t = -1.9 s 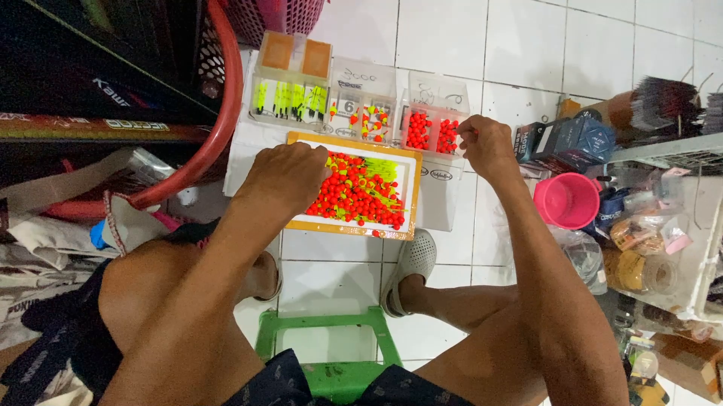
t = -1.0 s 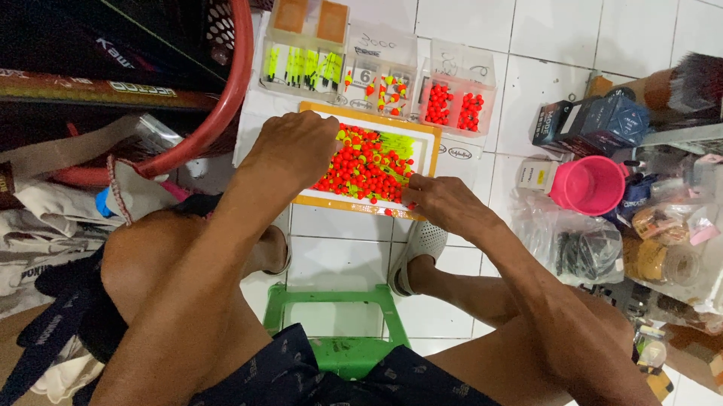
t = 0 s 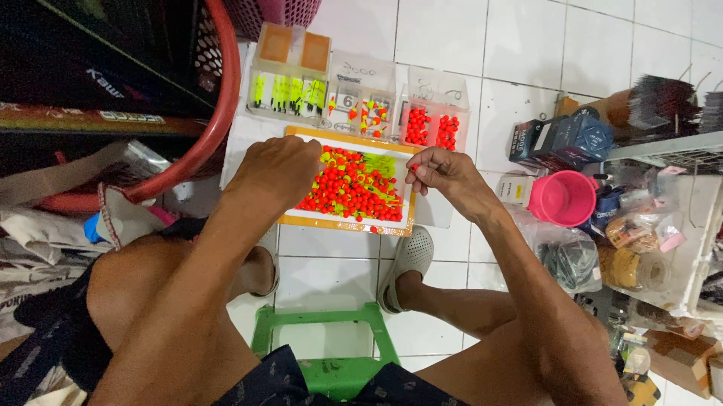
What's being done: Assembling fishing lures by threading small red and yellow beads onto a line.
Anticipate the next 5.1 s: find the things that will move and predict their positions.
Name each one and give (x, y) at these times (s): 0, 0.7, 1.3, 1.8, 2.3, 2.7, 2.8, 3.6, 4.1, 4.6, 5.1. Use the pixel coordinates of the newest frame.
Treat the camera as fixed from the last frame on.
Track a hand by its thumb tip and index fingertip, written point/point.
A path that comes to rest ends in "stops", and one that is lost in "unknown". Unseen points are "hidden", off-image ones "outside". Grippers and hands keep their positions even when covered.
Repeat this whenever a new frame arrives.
small red bead float: (416, 166) (433, 160) (477, 120) (453, 128) hidden hidden hidden hidden hidden hidden hidden
left hand: (304, 167)/(307, 159) (305, 169)/(311, 160) (305, 177)/(312, 165) (308, 172)/(313, 161) (307, 168)/(308, 168) (303, 165)/(305, 166) (306, 165)/(307, 167) (300, 160)/(296, 177) (317, 165)/(307, 160) (304, 168)/(309, 167) (303, 166)/(310, 169)
right hand: (416, 170)/(408, 165) (438, 160)/(429, 152) (483, 121)/(476, 117) (456, 124)/(451, 121) (442, 133)/(440, 126) (414, 170)/(407, 168) (390, 214)/(386, 218) (373, 225)/(379, 227) (389, 284)/(395, 289) (357, 261)/(348, 249) (348, 249)/(337, 242)

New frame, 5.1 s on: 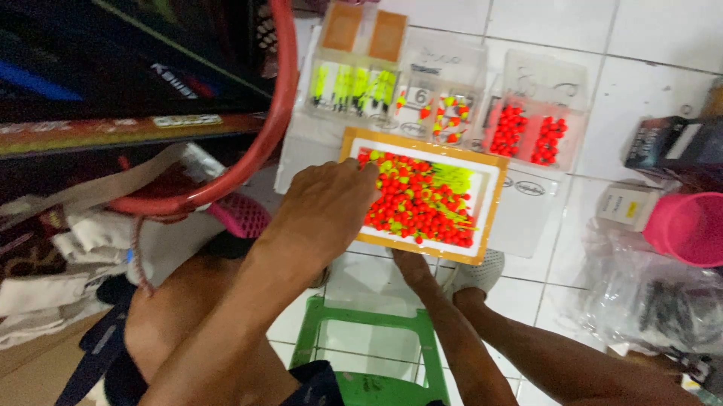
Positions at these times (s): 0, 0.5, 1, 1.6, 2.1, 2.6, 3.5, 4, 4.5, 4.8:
left hand: (357, 191)/(365, 193) (369, 190)/(375, 181) (371, 197)/(372, 190) (365, 196)/(366, 189) (368, 185)/(364, 194) (369, 187)/(365, 191) (363, 191)/(366, 189) (363, 195)/(366, 191) (360, 197)/(366, 186) (356, 195)/(359, 186)
right hand: (404, 249)/(394, 240) (365, 290)/(373, 291) (529, 219)/(514, 210) (588, 154)/(578, 129) (476, 214)/(461, 207) (421, 250)/(414, 244) (502, 197)/(484, 176) (548, 159)/(537, 148) (542, 153)/(530, 139) (544, 150)/(539, 131)

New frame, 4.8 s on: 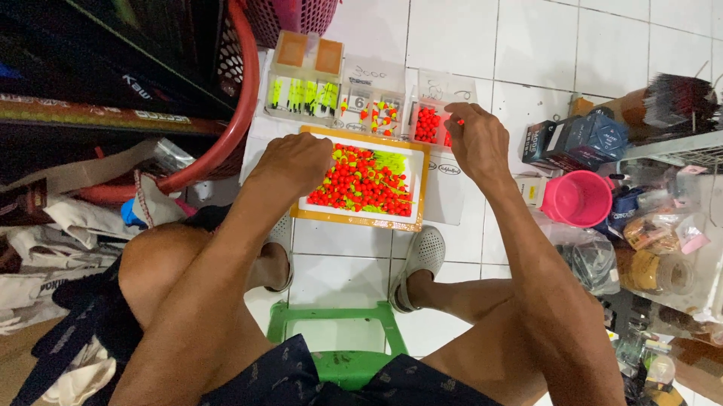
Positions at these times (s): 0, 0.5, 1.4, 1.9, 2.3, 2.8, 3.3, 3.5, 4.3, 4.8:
bunch of red bead floats: hidden hidden hidden (403, 165) (407, 155) (409, 159) (409, 159) (412, 147) hidden hidden
right hand: (453, 125)/(448, 111) (399, 188)/(390, 182) (395, 196)/(384, 186) (407, 168)/(398, 160) (414, 157)/(403, 144) (414, 169)/(400, 143) (408, 165)/(398, 150) (419, 144)/(412, 146) (449, 120)/(441, 120) (461, 108)/(434, 121)

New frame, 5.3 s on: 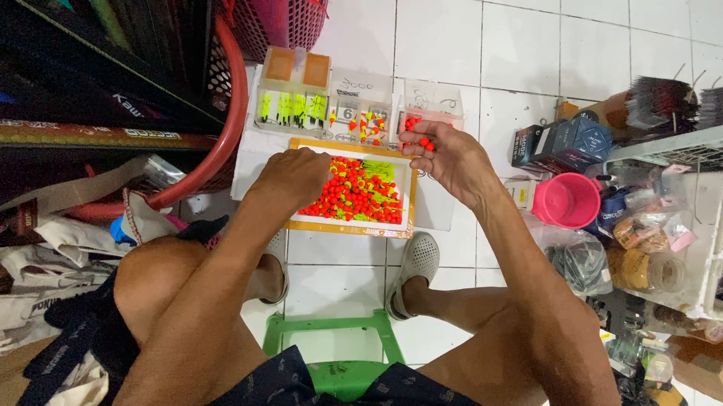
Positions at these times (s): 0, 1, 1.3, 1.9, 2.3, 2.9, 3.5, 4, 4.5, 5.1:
left hand: (319, 178)/(320, 175) (337, 228)/(337, 236) (335, 271)/(334, 273) (388, 290)/(378, 290) (404, 289)/(396, 294) (414, 300)/(419, 298) (407, 294)/(410, 293) (401, 303)/(414, 296) (404, 297)/(416, 298) (404, 294)/(416, 298)
right hand: (438, 128)/(415, 128) (484, 140)/(474, 137) (494, 144)/(487, 138) (430, 165)/(427, 158) (454, 141)/(451, 139) (452, 139)/(451, 136) (463, 136)/(455, 130) (454, 144)/(448, 136) (448, 131)/(448, 138) (452, 133)/(445, 130)

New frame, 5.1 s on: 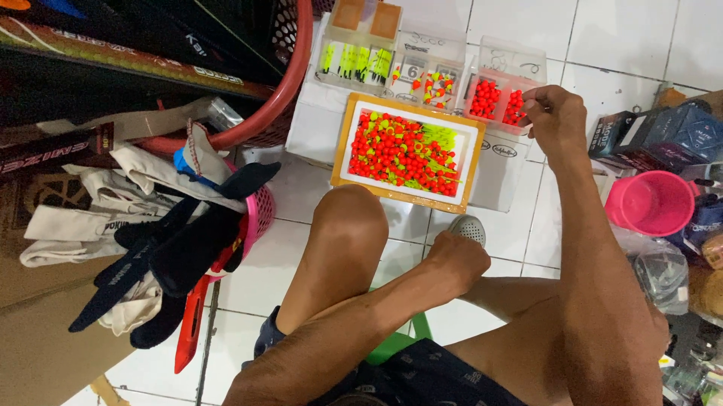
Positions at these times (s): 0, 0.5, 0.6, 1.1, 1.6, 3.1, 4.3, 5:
yellow-green stem float: hidden hidden hidden hidden hidden (439, 135) (403, 50) hidden
left hand: (447, 272)/(459, 278) (455, 268)/(458, 268) (457, 270)/(459, 271) (460, 273)/(465, 276) (470, 279)/(477, 279) (409, 128)/(432, 121) (451, 182)/(463, 173) (410, 144)/(430, 157)
right hand: (531, 103)/(522, 99) (524, 105)/(520, 93) (495, 113)/(488, 104) (415, 178)/(410, 167) (433, 164)/(429, 162) (459, 132)/(453, 126) (397, 60)/(396, 60) (463, 205)/(459, 208)

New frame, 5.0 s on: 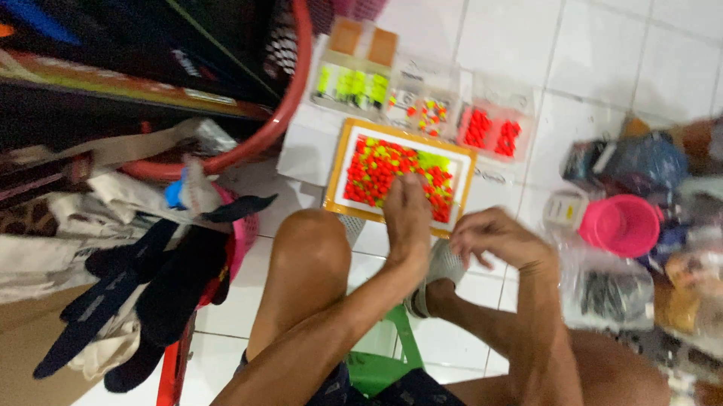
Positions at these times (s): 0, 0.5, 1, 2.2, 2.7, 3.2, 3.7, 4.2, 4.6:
pair of red bead floats: hidden hidden hidden (439, 184) (444, 185) (422, 186) (431, 185) (440, 184) (444, 187)
left hand: (411, 178)/(429, 190) (408, 184)/(426, 181) (426, 196)/(435, 196) (428, 168)/(451, 171) (425, 159)/(457, 164) (439, 177)/(453, 166) (436, 177)/(453, 167) (435, 173)/(453, 163) (438, 172)/(456, 161)
right hand: (460, 237)/(455, 239) (423, 244)/(429, 232) (451, 211)/(422, 208) (511, 167)/(497, 154) (521, 144)/(507, 134) (529, 134)/(524, 123) (538, 138)/(530, 127) (553, 135)/(545, 120) (463, 183)/(452, 175)

